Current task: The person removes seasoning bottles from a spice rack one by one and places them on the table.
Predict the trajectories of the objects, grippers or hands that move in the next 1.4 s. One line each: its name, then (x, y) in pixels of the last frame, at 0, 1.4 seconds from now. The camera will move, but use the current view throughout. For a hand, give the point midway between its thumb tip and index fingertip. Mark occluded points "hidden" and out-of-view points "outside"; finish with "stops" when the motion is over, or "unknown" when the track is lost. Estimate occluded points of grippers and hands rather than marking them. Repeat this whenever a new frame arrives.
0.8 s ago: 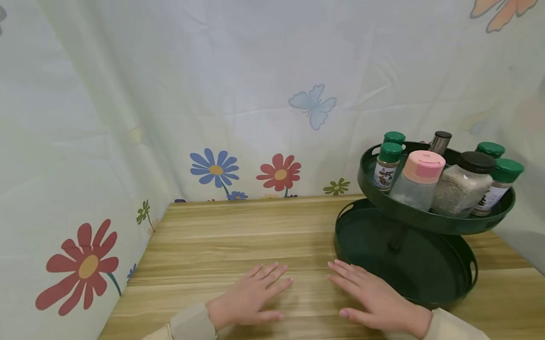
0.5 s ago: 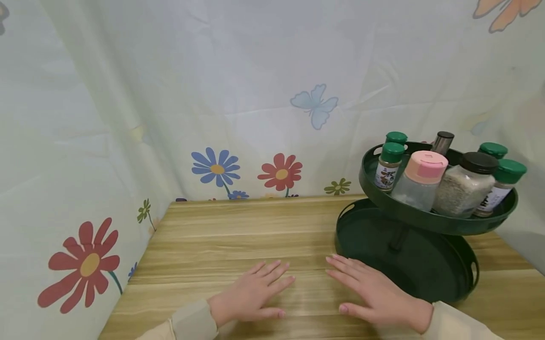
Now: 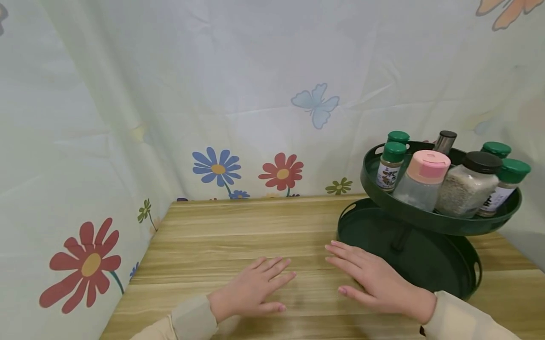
right hand: (333, 269) (408, 206)

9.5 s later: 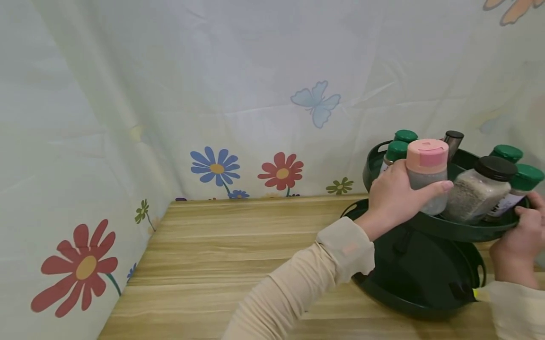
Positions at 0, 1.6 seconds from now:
clear seasoning bottle with pink cap: (427, 177) (395, 172)
left hand: (431, 175) (400, 171)

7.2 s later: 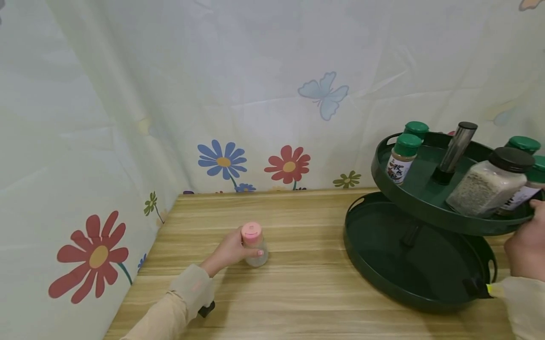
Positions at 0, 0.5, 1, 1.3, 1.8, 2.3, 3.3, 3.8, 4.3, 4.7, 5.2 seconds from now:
left hand: (265, 237) (262, 228) (271, 225) (273, 224) (281, 215) (297, 213) (330, 209) (344, 206) (356, 200) (366, 192) (378, 181)

